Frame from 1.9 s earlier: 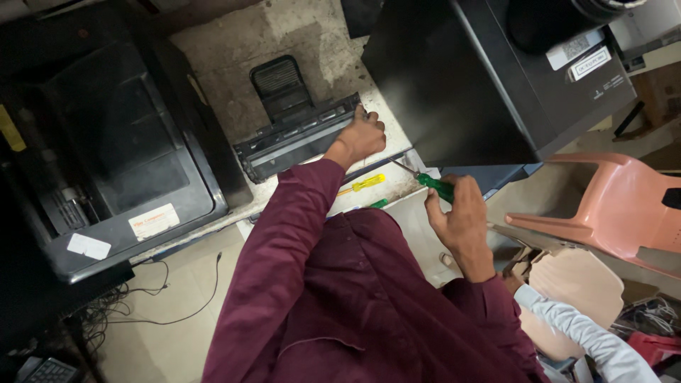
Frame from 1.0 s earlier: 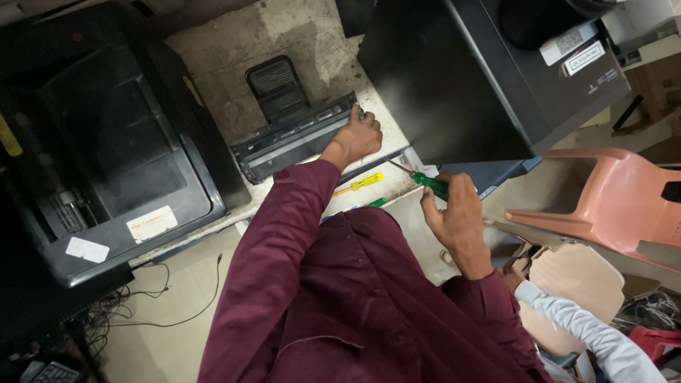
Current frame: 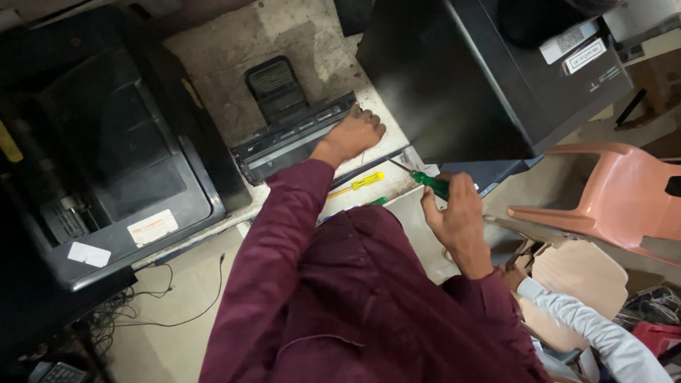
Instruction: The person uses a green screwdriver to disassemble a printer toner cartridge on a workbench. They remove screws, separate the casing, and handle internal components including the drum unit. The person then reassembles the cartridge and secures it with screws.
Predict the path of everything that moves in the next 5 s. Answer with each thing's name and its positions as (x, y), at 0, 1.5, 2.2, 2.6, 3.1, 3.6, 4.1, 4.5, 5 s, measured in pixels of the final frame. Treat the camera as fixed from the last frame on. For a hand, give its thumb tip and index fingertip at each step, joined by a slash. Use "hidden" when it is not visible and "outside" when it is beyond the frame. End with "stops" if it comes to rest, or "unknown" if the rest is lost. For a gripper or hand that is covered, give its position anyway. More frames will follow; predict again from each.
green-handled screwdriver: (421, 179) (420, 181) (416, 171) (327, 194) (385, 173) (406, 165) (401, 155) stops
left hand: (372, 135)/(375, 130) (350, 75)/(346, 60) (299, 231)/(301, 220) (283, 206)/(249, 189) (282, 209)/(247, 190) (282, 209)/(250, 189) (284, 208)/(252, 187) (283, 207)/(251, 187) (370, 160)/(371, 149)
right hand: (427, 189)/(440, 178) (425, 191)/(439, 183) (421, 180)/(432, 173) (345, 195)/(350, 185) (395, 184)/(402, 175) (407, 178)/(413, 168) (402, 169)/(406, 160) (406, 166)/(411, 158) (410, 170)/(418, 163)

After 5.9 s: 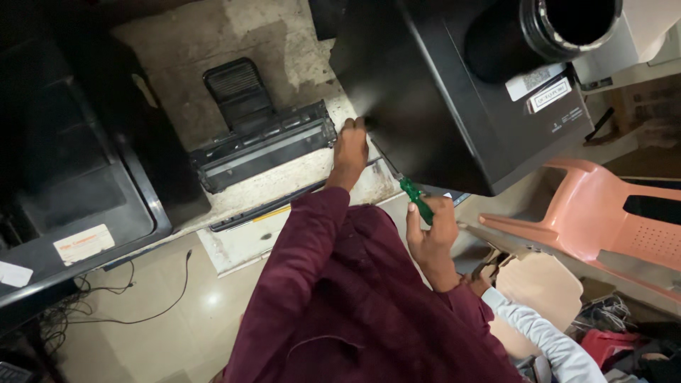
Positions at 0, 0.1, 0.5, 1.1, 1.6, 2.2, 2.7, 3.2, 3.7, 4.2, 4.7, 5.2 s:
green-handled screwdriver: (408, 187) (409, 187) (406, 190) (322, 201) (249, 208) (251, 202) (252, 202) (236, 206) (235, 205) (233, 205) (231, 204) (209, 220)
black toner cartridge: (264, 146) (264, 146) (264, 146) (264, 146) (264, 146) (274, 144) (278, 143) (281, 142) stops
left hand: (361, 139)/(361, 122) (359, 138)/(360, 120) (359, 141)/(361, 121) (260, 201)/(240, 191) (244, 192)/(213, 181) (253, 186)/(234, 178) (256, 182)/(236, 180) (261, 183)/(242, 178) (265, 182)/(245, 174) stops
right hand: (411, 203)/(421, 201) (413, 203)/(424, 200) (411, 207)/(422, 203) (338, 207)/(342, 196) (258, 212)/(261, 203) (260, 205)/(260, 196) (262, 205)/(262, 196) (233, 219)/(246, 197) (230, 227)/(221, 224) (223, 226)/(217, 215) (239, 220)/(246, 195) (218, 232)/(208, 212)

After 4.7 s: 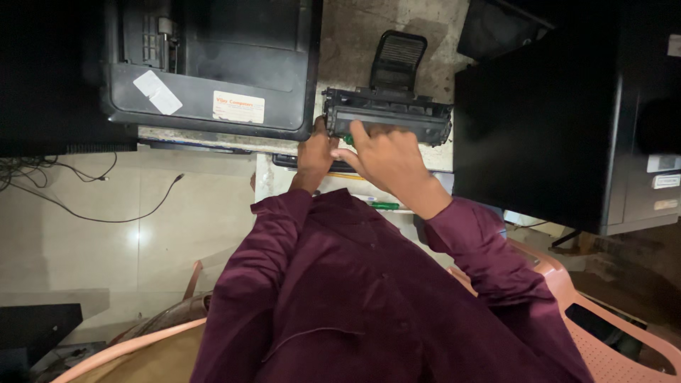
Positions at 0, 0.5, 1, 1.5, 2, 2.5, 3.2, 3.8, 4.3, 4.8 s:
green-handled screwdriver: (348, 139) (348, 139) hidden hidden hidden hidden hidden hidden hidden (364, 144)
black toner cartridge: (387, 115) (387, 115) (389, 117) (392, 120) (394, 120) (395, 121) (403, 123) (411, 126) stops
right hand: (346, 157)/(367, 139) (345, 154)/(355, 132) (351, 154)/(351, 135) (349, 156)/(352, 138) (346, 152)/(353, 139) (338, 149)/(355, 144) (353, 154)/(361, 142) (349, 153)/(361, 142) (345, 156)/(367, 146) (352, 164)/(369, 140)

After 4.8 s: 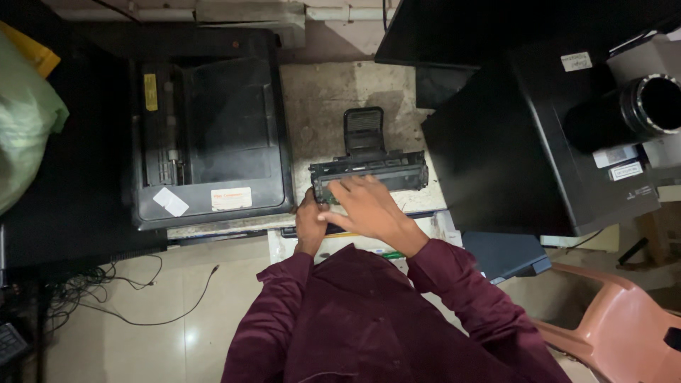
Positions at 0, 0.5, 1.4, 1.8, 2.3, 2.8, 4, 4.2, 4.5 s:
green-handled screwdriver: (332, 197) (333, 198) (331, 207) (337, 211) (336, 216) (343, 220) (368, 211) (394, 205) (398, 202)
left hand: (324, 205)/(312, 187) (320, 215)/(312, 199) (323, 211)/(321, 204) stops
right hand: (326, 215)/(336, 192) (337, 208)/(328, 187) (330, 216)/(337, 204) (329, 223)/(341, 202) (350, 232)/(334, 214) (355, 237)/(343, 219) (357, 209)/(358, 198) (344, 204)/(346, 176) (342, 201)/(345, 171)

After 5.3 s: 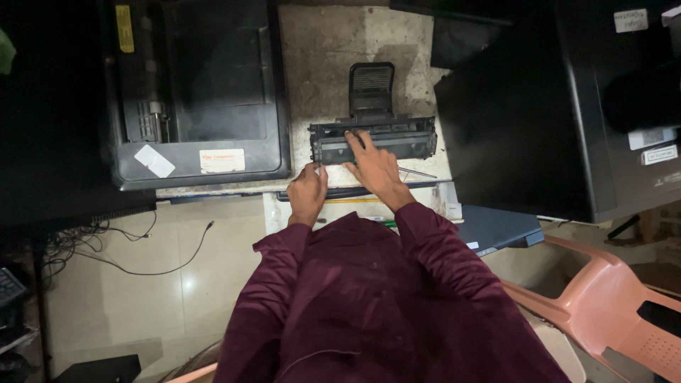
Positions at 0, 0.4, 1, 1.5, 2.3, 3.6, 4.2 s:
green-handled screwdriver: (404, 170) (404, 170) (404, 176) (370, 195) (367, 196) (360, 193) (368, 216)
left hand: (323, 168)/(316, 167) (322, 167)/(315, 168) (322, 176)/(323, 173) (347, 194)/(348, 192) (367, 209)/(370, 212) (360, 208)/(362, 210) (353, 217)/(355, 214)
right hand: (345, 166)/(349, 133) (344, 164)/(348, 132) (347, 171)/(351, 149) (356, 196)/(353, 189) (415, 160)/(415, 155) (438, 167)/(444, 159) (393, 190)/(388, 188)

